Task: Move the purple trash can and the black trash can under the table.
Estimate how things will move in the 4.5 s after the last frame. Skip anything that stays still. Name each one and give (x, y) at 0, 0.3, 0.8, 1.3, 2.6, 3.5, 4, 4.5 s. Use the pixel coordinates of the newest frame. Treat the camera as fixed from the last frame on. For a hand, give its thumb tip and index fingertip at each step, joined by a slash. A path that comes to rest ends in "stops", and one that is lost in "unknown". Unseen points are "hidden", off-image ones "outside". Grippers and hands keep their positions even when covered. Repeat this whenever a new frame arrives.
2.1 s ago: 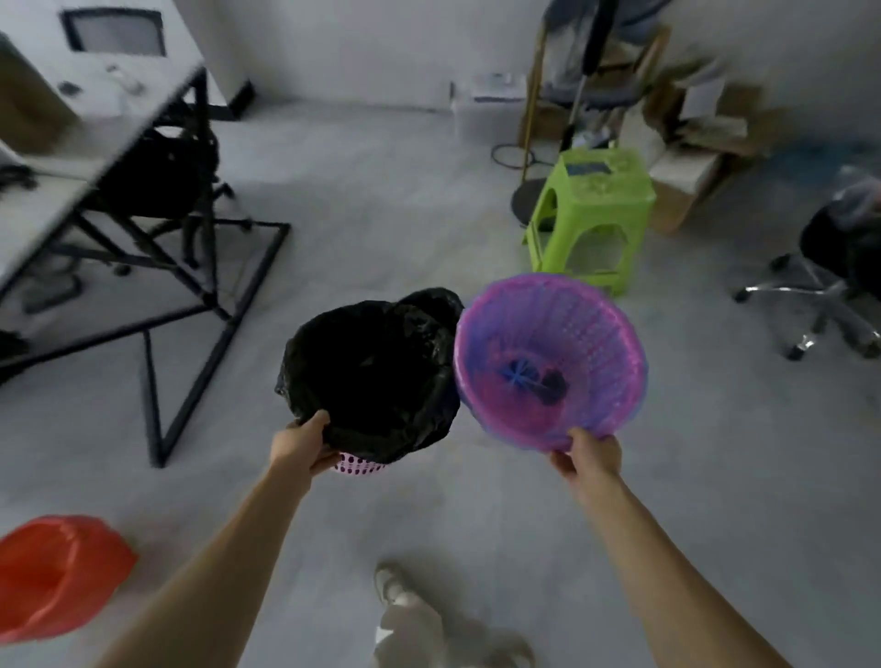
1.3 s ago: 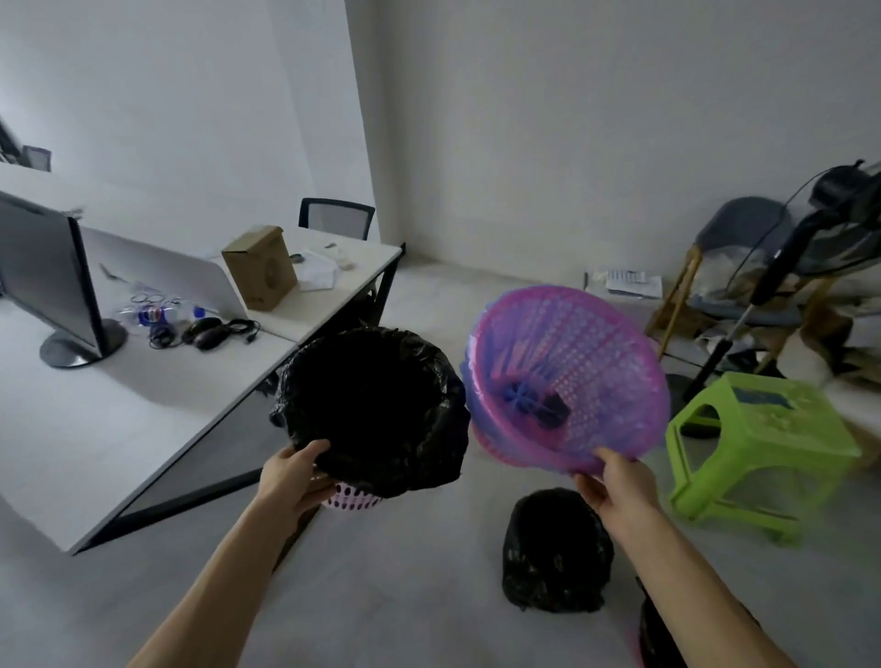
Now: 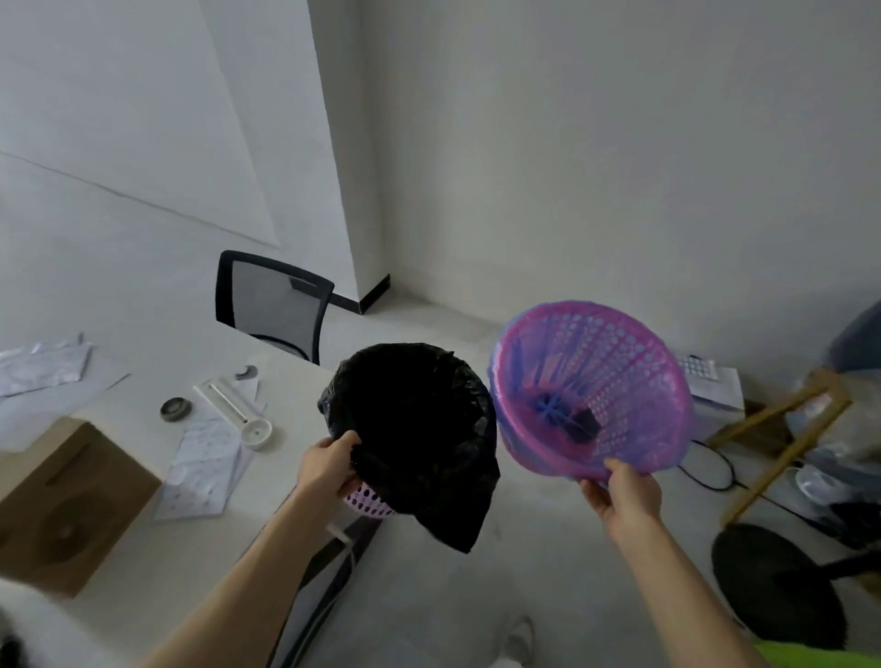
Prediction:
purple trash can with blue liner: (589, 391) (587, 283) (497, 177) (388, 144) (153, 111) (15, 69) outside outside
pale pink trash can with black liner: (410, 434) (446, 328) (402, 209) (308, 176) (103, 150) outside outside outside
left hand: (359, 441)/(355, 453) (405, 343)/(406, 350) (377, 228)/(379, 231) (297, 188)/(297, 193) (94, 156)/(94, 159) outside outside outside
right hand: (600, 463)/(604, 451) (594, 349)/(596, 343) (510, 228)/(510, 227) (410, 181)/(408, 177) (178, 133)/(177, 135) (47, 89)/(47, 91) (5, 72)/(4, 73) outside

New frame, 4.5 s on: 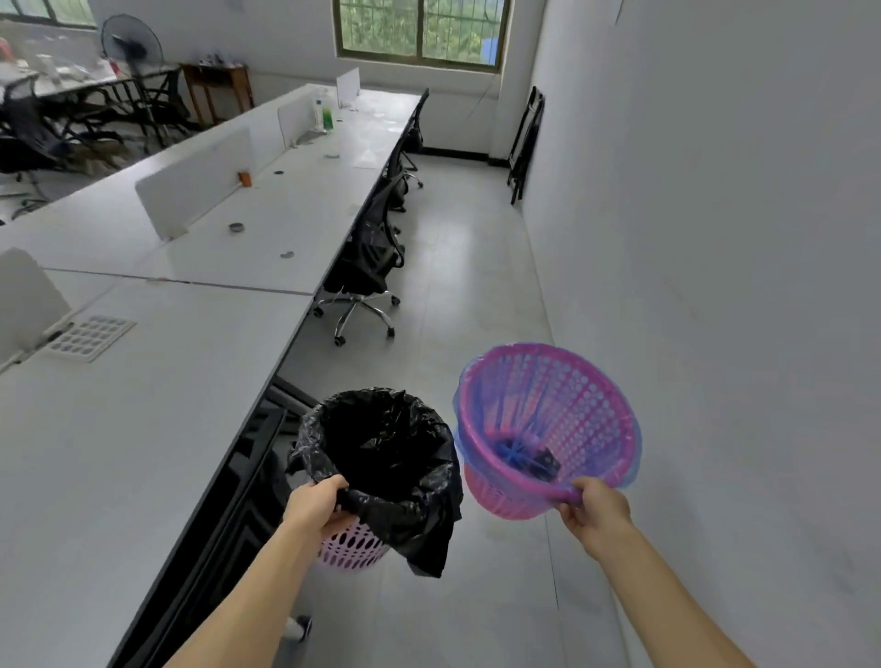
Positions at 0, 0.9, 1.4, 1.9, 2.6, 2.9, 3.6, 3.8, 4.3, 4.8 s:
purple trash can with blue liner: (545, 428) (502, 217) (487, 175) (471, 180) (435, 246) (434, 246) (434, 246) (434, 246) hidden hidden
pale pink trash can with black liner: (377, 475) (429, 252) (438, 214) (447, 213) (439, 274) (440, 273) (498, 197) (502, 170) (488, 135) (486, 123)
left hand: (349, 487)/(346, 491) (416, 251)/(415, 253) (429, 208)/(427, 213) (439, 204)/(432, 212) (427, 268)/(426, 268) (427, 268)/(426, 267) (483, 178)/(482, 180) (486, 150)/(485, 155) (474, 128)/(474, 132) (474, 116)/(473, 118)
right hand: (569, 490)/(567, 481) (515, 247)/(514, 246) (499, 201)/(499, 198) (483, 195)/(482, 200) (448, 262)/(447, 265) (445, 256)/(451, 266) (508, 187)/(521, 186) (514, 162)/(527, 163) (506, 130)/(506, 136) (501, 120)/(501, 123)

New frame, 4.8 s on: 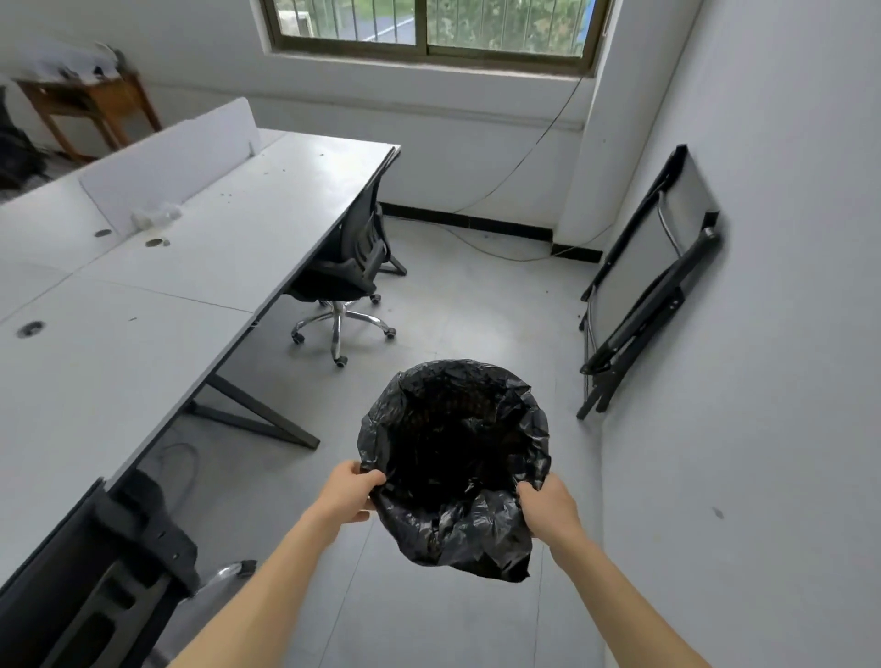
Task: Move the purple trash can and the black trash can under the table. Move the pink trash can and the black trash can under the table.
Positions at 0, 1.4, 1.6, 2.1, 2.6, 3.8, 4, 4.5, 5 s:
pale pink trash can with black liner: (454, 464) (474, 203) (474, 196) (471, 222) (460, 252) (465, 234) (465, 234) hidden hidden
left hand: (384, 474)/(382, 475) (445, 200)/(444, 207) (448, 198)/(447, 200) (436, 225)/(436, 228) (443, 257)/(438, 252) (415, 129)/(409, 132) (390, 161)/(380, 168) (402, 289)/(389, 309) (352, 471)/(343, 515)
right hand: (526, 484)/(524, 490) (503, 205)/(509, 211) (503, 197)/(507, 199) (490, 219)/(495, 221) (478, 255)/(482, 257) (433, 99)/(429, 105) (405, 114)/(401, 122) (365, 232)/(355, 246) (251, 384)/(247, 405)

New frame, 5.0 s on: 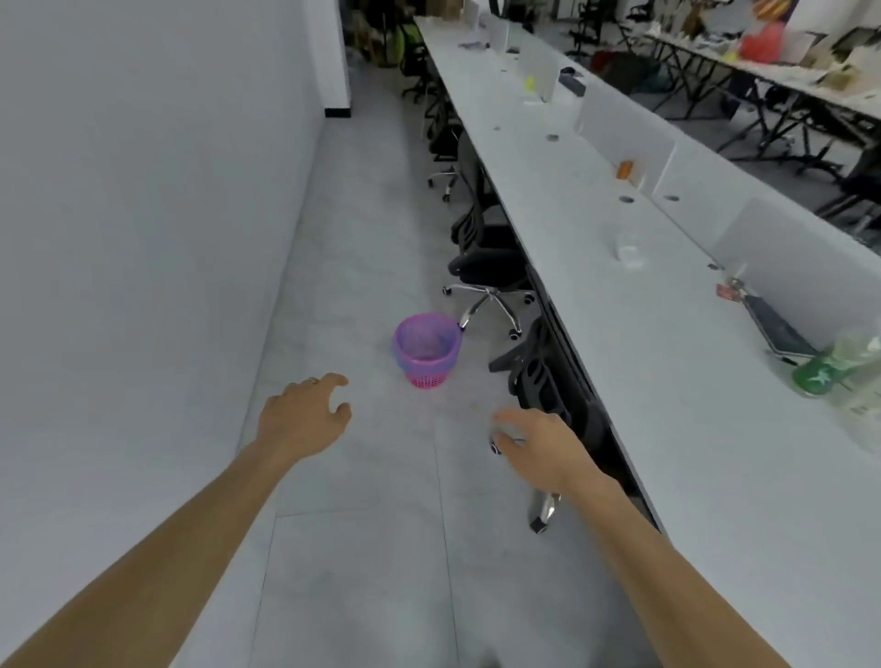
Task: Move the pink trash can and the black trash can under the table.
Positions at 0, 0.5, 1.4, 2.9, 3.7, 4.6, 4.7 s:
left hand: (349, 399)/(346, 375) (278, 271)/(272, 259) (271, 129)/(269, 126) (347, 59)/(346, 59) (358, 32)/(357, 33) (357, 4)/(356, 5) (358, 4)/(357, 5)
right hand: (495, 435)/(491, 427) (405, 251)/(400, 251) (342, 125)/(342, 126) (382, 54)/(383, 58) (389, 28)/(390, 34) (381, 4)/(382, 6) (382, 3)/(383, 7)

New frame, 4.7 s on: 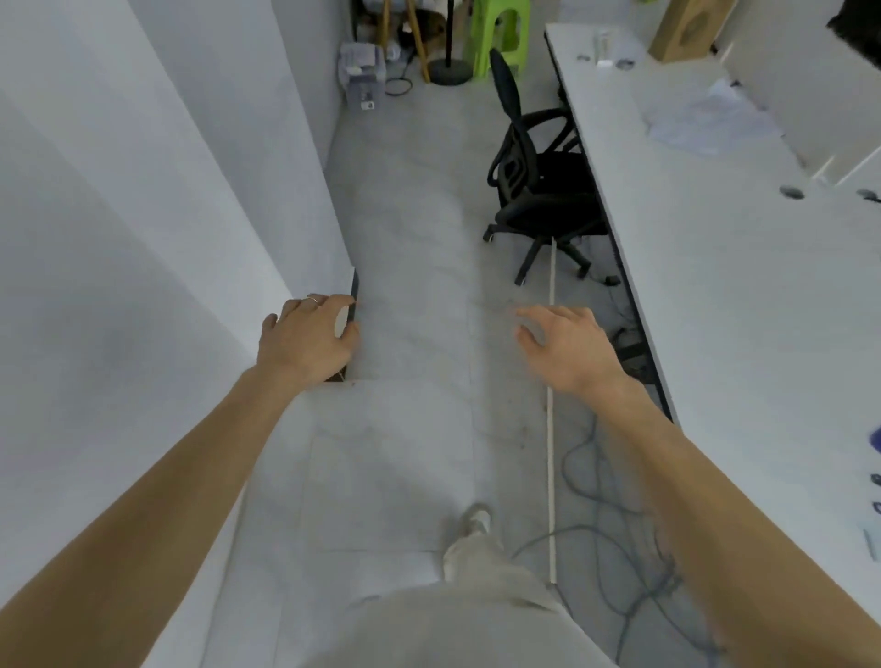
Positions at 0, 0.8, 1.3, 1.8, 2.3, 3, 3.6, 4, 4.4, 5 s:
bright pink trash can with black liner: hidden (592, 44) (592, 44) (592, 44) (592, 44) (592, 44) (592, 44) (592, 44) (592, 44) (619, 5)
black trash can covered in black bag: hidden (587, 72) (587, 72) (587, 72) (587, 72) (587, 72) (587, 72) (587, 72) (591, 72) (631, 7)
left hand: (350, 322)/(348, 299) (409, 61)/(407, 57) outside outside outside outside outside (592, 9)/(586, 17) (583, 39)/(577, 49) outside
right hand: (518, 325)/(516, 310) (484, 51)/(483, 53) outside outside outside outside outside (594, 27)/(592, 41) (575, 69)/(574, 74) outside/(615, 9)

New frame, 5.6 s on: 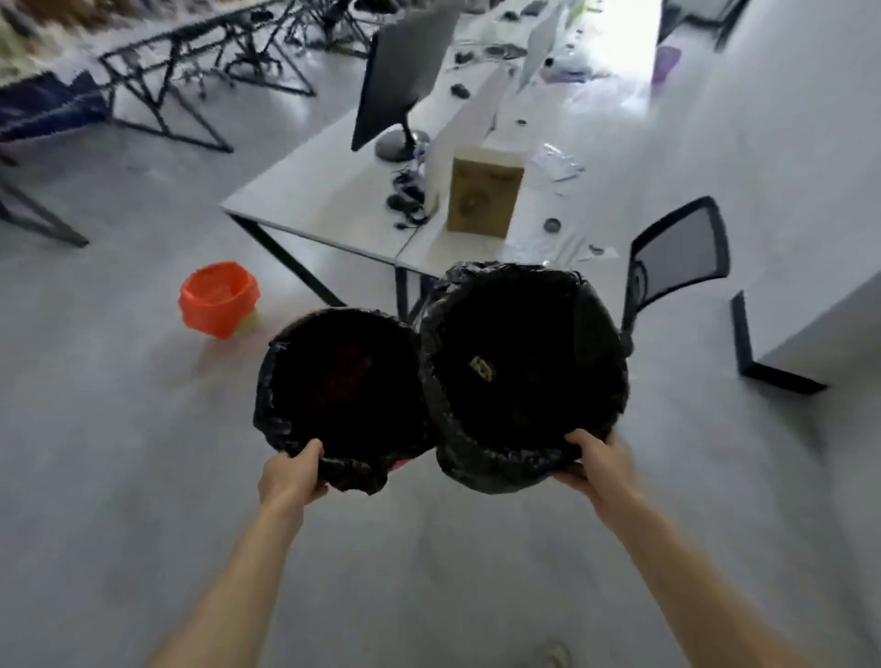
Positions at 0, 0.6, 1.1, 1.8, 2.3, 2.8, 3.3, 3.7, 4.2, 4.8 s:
bright pink trash can with black liner: (344, 397) (693, 383) (837, 276) (841, 185) (794, 135) (762, 110) (737, 95) (733, 67) (732, 53) (717, 40)
black trash can covered in black bag: (523, 375) outside outside outside outside (870, 131) (839, 93) (830, 60) (814, 45) (783, 28)
left hand: (318, 448)/(317, 456) (673, 382)/(667, 389) (805, 269)/(794, 276) (835, 183)/(819, 191) (790, 133)/(777, 140) (763, 104)/(752, 110) (743, 84)/(731, 91) (734, 59)/(727, 64) (733, 41)/(725, 47) (719, 29)/(715, 34)
right hand: (568, 435)/(578, 422) outside outside outside outside outside/(877, 145) (847, 100)/(843, 106) (835, 68)/(831, 73) (818, 51)/(814, 55) (789, 33)/(787, 37)

